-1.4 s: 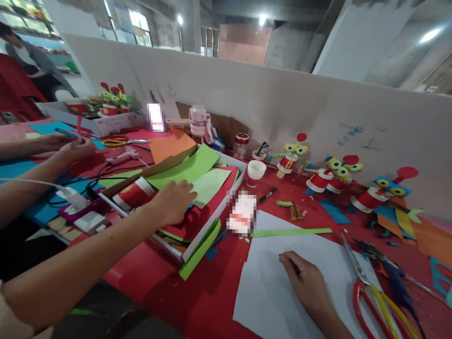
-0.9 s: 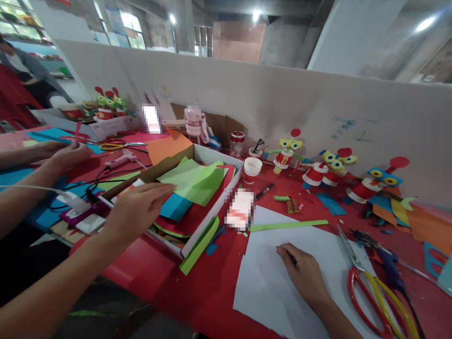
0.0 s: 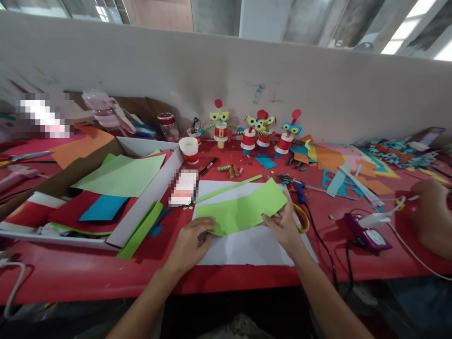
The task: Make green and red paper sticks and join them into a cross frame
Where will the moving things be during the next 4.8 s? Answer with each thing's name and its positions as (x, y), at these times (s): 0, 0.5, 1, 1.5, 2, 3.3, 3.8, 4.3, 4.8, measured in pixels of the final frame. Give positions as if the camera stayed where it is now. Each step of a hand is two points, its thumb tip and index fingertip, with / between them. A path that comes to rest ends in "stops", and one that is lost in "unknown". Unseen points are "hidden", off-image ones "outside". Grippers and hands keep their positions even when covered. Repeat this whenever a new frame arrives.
bright green paper sheet: (240, 210) (233, 202) (232, 201) (231, 226) (228, 242) (229, 235) (228, 235) (228, 236) (238, 239)
left hand: (205, 234)/(215, 233) (203, 229)/(213, 226) (202, 230)/(216, 223) (180, 247)/(194, 243) (177, 250)/(181, 248) (187, 235)/(188, 226) (211, 266)/(220, 240) (207, 272)/(202, 238) (198, 241)/(199, 236)
right hand: (263, 214)/(278, 194) (265, 201)/(261, 194) (266, 200)/(263, 193) (273, 236)/(265, 234) (278, 255)/(269, 253) (275, 243)/(270, 237) (247, 276)/(243, 245) (254, 272)/(252, 246) (276, 269)/(276, 247)

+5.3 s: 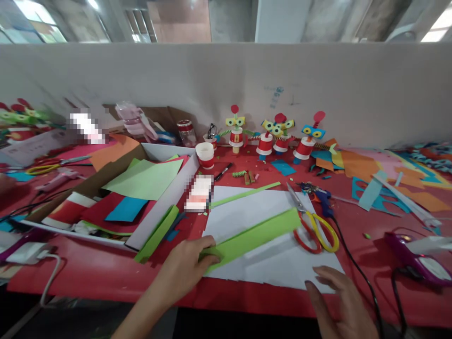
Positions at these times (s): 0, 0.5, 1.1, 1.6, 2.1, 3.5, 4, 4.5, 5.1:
bright green paper sheet: (251, 239) (285, 232) (254, 255) (240, 242) (246, 175) (228, 185) (229, 185) (201, 162) (197, 165)
red and yellow handled scissors: (306, 215) (306, 215) (306, 215) (306, 215) (306, 215) hidden (257, 268) (238, 226) (224, 202)
left hand: (217, 256)/(214, 262) (232, 297)/(238, 276) (219, 305)/(220, 284) (251, 259)/(253, 256) (263, 215)/(259, 215) (234, 190)/(229, 187) (234, 189)/(230, 186) (205, 165)/(203, 162) unknown
right hand: (303, 283)/(307, 265) (243, 267)/(242, 267) (316, 212)/(309, 211) (248, 277)/(253, 295) (282, 247)/(280, 257) unknown

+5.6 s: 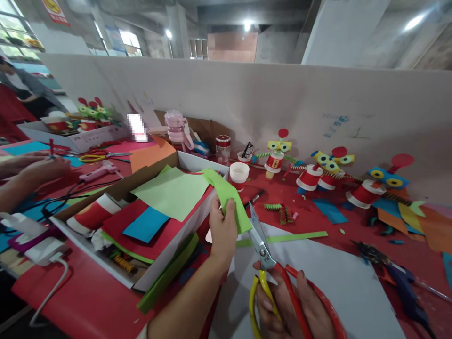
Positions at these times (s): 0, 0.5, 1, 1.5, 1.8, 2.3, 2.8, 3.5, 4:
bright green paper sheet: (227, 195) (228, 201) (228, 200) (230, 206) (232, 206) (225, 205) (232, 207) (242, 223) (245, 232)
left hand: (233, 200)/(230, 196) (241, 204)/(233, 201) (244, 213)/(237, 205) (232, 198)/(232, 199) (237, 204)/(235, 200) (232, 204)/(227, 193) (239, 208)/(236, 196) (240, 207)/(238, 206) (241, 207)/(240, 206)
right hand: (296, 270)/(258, 270) (294, 270)/(257, 273) (298, 270)/(258, 268) (298, 269)/(259, 272) (297, 270)/(260, 278) (300, 275)/(259, 272) (304, 274)/(271, 291) (303, 272)/(268, 288) (299, 270)/(264, 281)

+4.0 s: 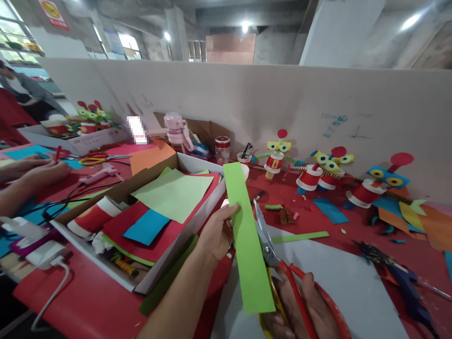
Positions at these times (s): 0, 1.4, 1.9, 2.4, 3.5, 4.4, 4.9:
bright green paper sheet: (246, 234) (269, 240) (275, 217) (223, 188) (231, 192) (225, 194) (217, 192)
red and yellow handled scissors: (270, 257) (303, 256) (306, 251) (276, 265) (269, 271) (277, 267) (268, 275)
left hand: (242, 208)/(241, 207) (267, 227)/(264, 211) (284, 248)/(278, 226) (240, 206)/(232, 200) (245, 209)/(238, 198) (239, 206)/(233, 201) (231, 202)/(226, 198)
right hand: (301, 271)/(266, 282) (280, 281)/(280, 253) (282, 267)/(287, 251) (294, 271)/(263, 264) (289, 272)/(256, 276) (298, 270)/(263, 274) (297, 279)/(258, 283)

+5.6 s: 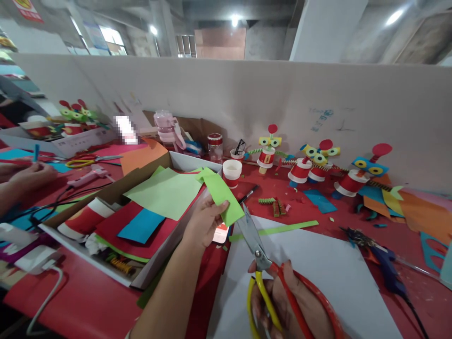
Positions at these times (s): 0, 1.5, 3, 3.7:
bright green paper sheet: (220, 192) (239, 214) (244, 225) (238, 231)
red and yellow handled scissors: (262, 260) (269, 255) (273, 254) (267, 254)
left hand: (232, 202)/(228, 194) (251, 218)/(246, 214) (246, 209)/(242, 206) (240, 202)/(241, 202)
right hand: (288, 258)/(251, 270) (294, 252)/(254, 266) (298, 255)/(260, 240) (298, 258)/(250, 256)

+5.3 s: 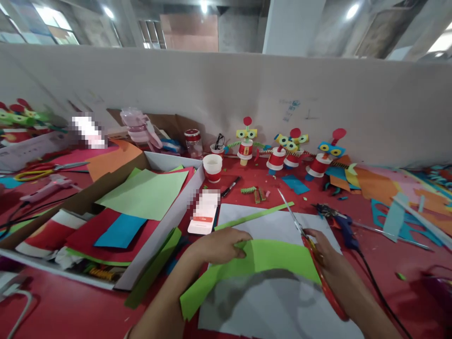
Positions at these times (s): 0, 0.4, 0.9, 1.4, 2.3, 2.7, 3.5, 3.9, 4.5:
bright green paper sheet: (251, 256) (278, 204) (257, 285) (236, 292) (245, 286) (240, 284) (246, 279) (248, 280) (240, 279)
red and yellow handled scissors: (309, 244) (326, 255) (330, 257) (336, 261) stops
left hand: (243, 257)/(256, 252) (259, 204)/(277, 194) (255, 294)/(267, 285) (250, 316)/(259, 301) (238, 297)/(259, 289) (234, 299)/(241, 286) (249, 285)/(250, 288) (249, 285)/(254, 281) (253, 293)/(273, 290)
right hand: (300, 251)/(300, 235) (327, 264)/(327, 253) (335, 270)/(335, 254) (268, 291)/(265, 277) (285, 314)/(276, 293) (279, 308)/(276, 297) (296, 279)/(298, 288) (293, 278)/(303, 289) (298, 292)/(288, 282)

